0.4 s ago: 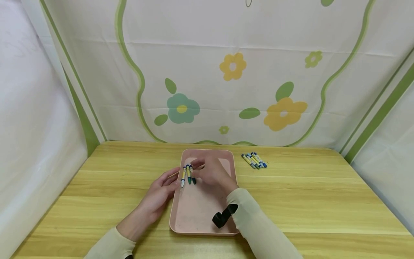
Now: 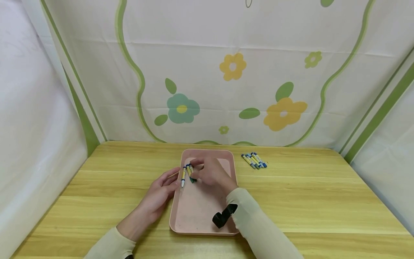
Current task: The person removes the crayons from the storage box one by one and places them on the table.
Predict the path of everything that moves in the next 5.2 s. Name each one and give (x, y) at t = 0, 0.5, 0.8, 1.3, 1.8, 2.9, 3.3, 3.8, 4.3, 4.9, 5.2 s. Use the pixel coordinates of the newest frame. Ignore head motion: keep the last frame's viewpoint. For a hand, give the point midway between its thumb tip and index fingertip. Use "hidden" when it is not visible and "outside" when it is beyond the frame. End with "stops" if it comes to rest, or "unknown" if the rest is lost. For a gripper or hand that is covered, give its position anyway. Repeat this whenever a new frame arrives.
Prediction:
dark-tipped crayon with yellow wrapper: (193, 173) (193, 173) (194, 173) (195, 172) (195, 172) (195, 171) (193, 166) (194, 162) (195, 160) (197, 157) (201, 154)
right hand: (189, 171) (188, 171) (190, 171) (192, 170) (192, 171) (194, 171) (193, 166) (193, 163) (193, 161) (196, 156) (200, 155)

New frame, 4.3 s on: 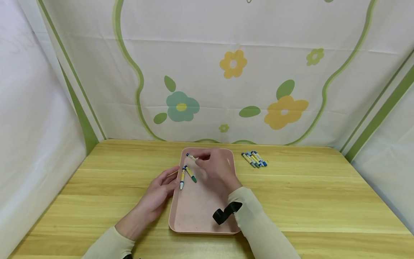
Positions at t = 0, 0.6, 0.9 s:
dark-tipped crayon with yellow wrapper: (195, 159) (197, 156) (201, 153)
right hand: (193, 160) (196, 155) (200, 154)

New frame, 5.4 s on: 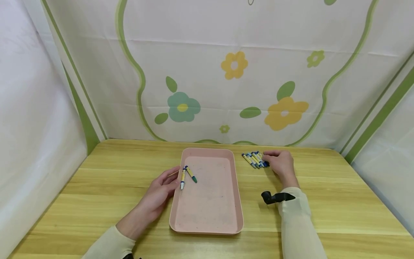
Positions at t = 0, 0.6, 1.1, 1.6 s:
right hand: (264, 155) (262, 146) (260, 141) (257, 142)

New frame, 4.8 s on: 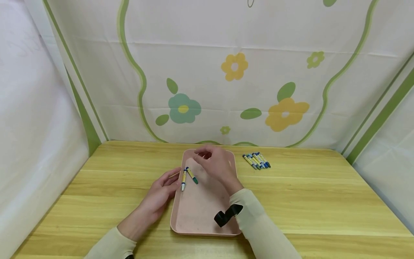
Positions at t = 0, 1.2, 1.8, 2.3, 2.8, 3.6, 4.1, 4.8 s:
green crayon with yellow wrapper: (192, 176) (192, 176) (192, 175) (193, 174) (193, 165) (195, 160) (196, 158) (199, 155)
right hand: (192, 156) (189, 169) (188, 175) (191, 175) (192, 166) (194, 160) (194, 158) (199, 156)

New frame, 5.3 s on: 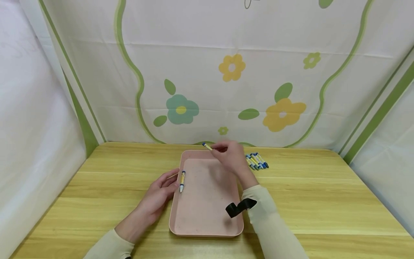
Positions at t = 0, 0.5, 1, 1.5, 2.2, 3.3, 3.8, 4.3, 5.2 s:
green crayon with yellow wrapper: (210, 149) (227, 146) (239, 145) (251, 145) (262, 146) (264, 157) stops
right hand: (210, 151) (227, 147) (239, 146) (252, 145) (264, 146) (266, 157) (266, 159) (266, 159) (266, 154)

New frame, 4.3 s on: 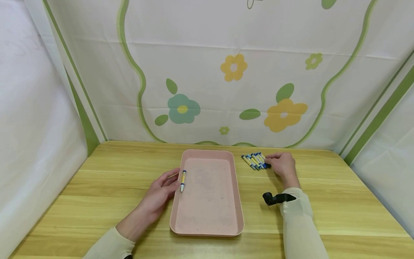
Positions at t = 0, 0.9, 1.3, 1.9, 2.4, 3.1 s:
right hand: (267, 159) (266, 154) (265, 149) (264, 143) (259, 143) (244, 141)

